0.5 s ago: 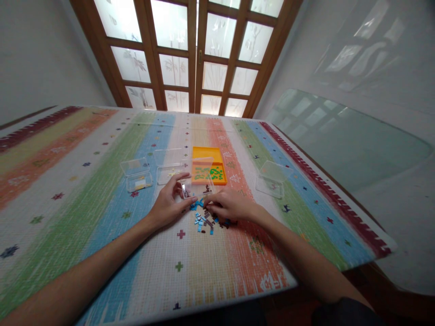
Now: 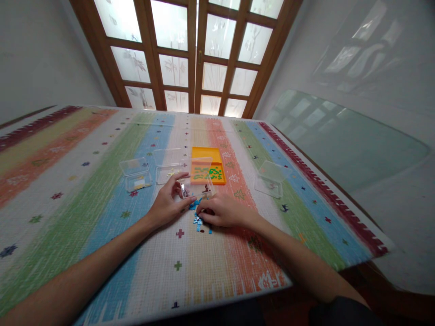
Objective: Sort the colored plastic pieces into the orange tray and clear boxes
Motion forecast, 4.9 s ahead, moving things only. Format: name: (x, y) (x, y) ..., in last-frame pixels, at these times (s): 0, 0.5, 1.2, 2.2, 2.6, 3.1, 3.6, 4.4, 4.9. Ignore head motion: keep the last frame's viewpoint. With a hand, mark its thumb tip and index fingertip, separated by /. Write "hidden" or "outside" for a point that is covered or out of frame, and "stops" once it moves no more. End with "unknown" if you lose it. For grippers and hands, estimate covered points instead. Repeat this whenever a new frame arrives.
right hand: (201, 216)/(199, 219) (203, 215)/(201, 219) (199, 216)/(200, 218) (211, 205)/(210, 205) (210, 204)/(210, 205) (209, 205)/(208, 207) (208, 206)/(205, 209) (209, 216)/(205, 211) (208, 217)/(206, 210)

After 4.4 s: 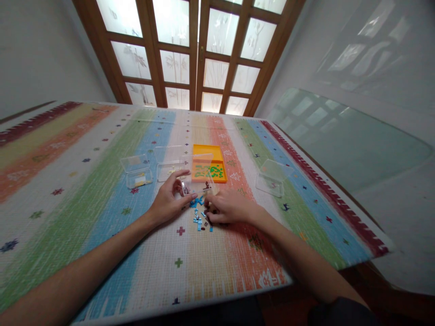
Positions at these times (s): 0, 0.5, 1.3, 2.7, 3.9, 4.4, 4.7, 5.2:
clear plastic hinged box: (196, 183) (196, 183) (197, 183) (197, 183) (204, 190) (201, 186) stops
left hand: (196, 195)/(190, 173) (196, 195)/(190, 173) (197, 195)/(190, 173) (197, 195)/(190, 173) (200, 206)/(199, 182) (198, 199)/(194, 176) stops
right hand: (209, 214)/(206, 209) (208, 215)/(207, 208) (210, 210)/(209, 210) (208, 210)/(208, 205) (208, 194)/(208, 191) (214, 190)/(209, 186) (213, 196)/(204, 188) (213, 199)/(201, 183)

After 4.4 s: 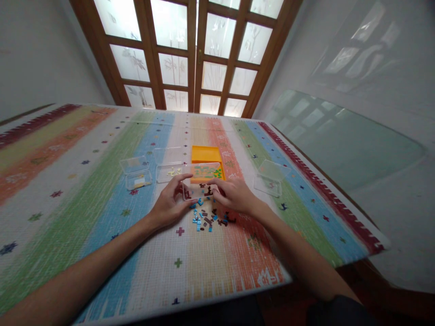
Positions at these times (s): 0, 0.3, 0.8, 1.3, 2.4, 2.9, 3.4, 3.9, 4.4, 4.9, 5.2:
clear plastic hinged box: (200, 187) (200, 186) (198, 185) (195, 185) (192, 180) (192, 181) (195, 183) (200, 189) (201, 188) (199, 188) (193, 180)
left hand: (198, 200)/(193, 177) (197, 199)/(193, 176) (199, 200)/(194, 177) (197, 199)/(193, 176) (192, 193)/(186, 172) (192, 193)/(186, 172) (194, 196)/(190, 175) (197, 203)/(198, 183) (197, 203)/(197, 183) (197, 199)/(194, 179) (195, 194)/(187, 172)
right hand: (213, 191)/(208, 187) (212, 196)/(203, 189) (212, 199)/(200, 184) (210, 201)/(198, 185) (209, 212)/(207, 212) (206, 212)/(205, 208) (211, 205)/(209, 202) (201, 194)/(203, 192) (202, 195)/(201, 192) (208, 203)/(201, 207) (210, 222)/(210, 222)

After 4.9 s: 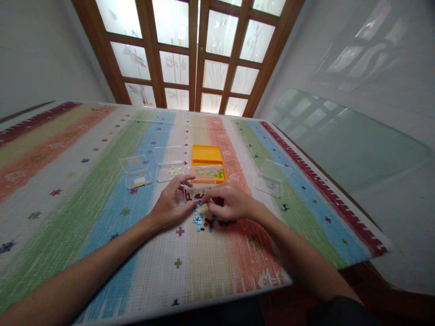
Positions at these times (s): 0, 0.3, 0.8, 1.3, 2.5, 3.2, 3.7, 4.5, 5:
clear plastic hinged box: (200, 187) (194, 180) (196, 184) (205, 193) (199, 186) (199, 186) (199, 186) (197, 185) (195, 182)
left hand: (197, 199)/(195, 178) (195, 193)/(188, 171) (197, 195)/(190, 173) (200, 206)/(200, 183) (197, 197)/(192, 176) (198, 198)/(193, 176) (197, 198)/(193, 177) (196, 196)/(191, 175) (196, 194)/(188, 172)
right hand: (209, 203)/(202, 207) (210, 222)/(210, 222) (210, 224)/(209, 222) (211, 196)/(211, 194) (221, 214)/(215, 215) (217, 212)/(215, 214) stops

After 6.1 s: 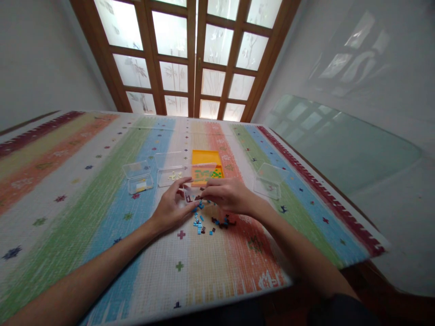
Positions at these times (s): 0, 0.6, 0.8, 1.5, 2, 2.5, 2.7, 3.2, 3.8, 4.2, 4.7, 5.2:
right hand: (205, 199)/(201, 202) (195, 193)/(191, 194) (200, 197)/(195, 197) (201, 222)/(203, 225) (205, 220)/(205, 225) (206, 221)/(205, 226) (203, 220)/(201, 223) (203, 192)/(200, 193) (206, 233)/(207, 227) (204, 232)/(205, 229) (207, 227)/(205, 227) (209, 223)/(205, 223)

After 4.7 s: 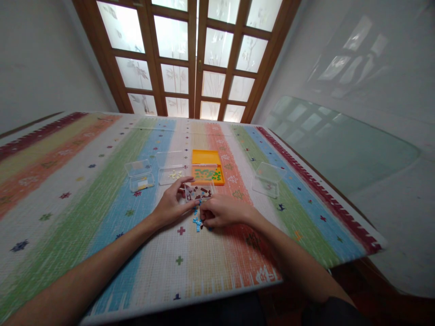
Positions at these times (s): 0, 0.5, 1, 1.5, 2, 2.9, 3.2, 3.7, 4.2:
right hand: (207, 223)/(204, 224) (209, 220)/(205, 220) (206, 197)/(204, 197) (205, 191)/(204, 193) (203, 193)/(201, 195) (202, 195)/(199, 197) (203, 192)/(201, 193) (203, 231)/(205, 229) (204, 228)/(204, 230)

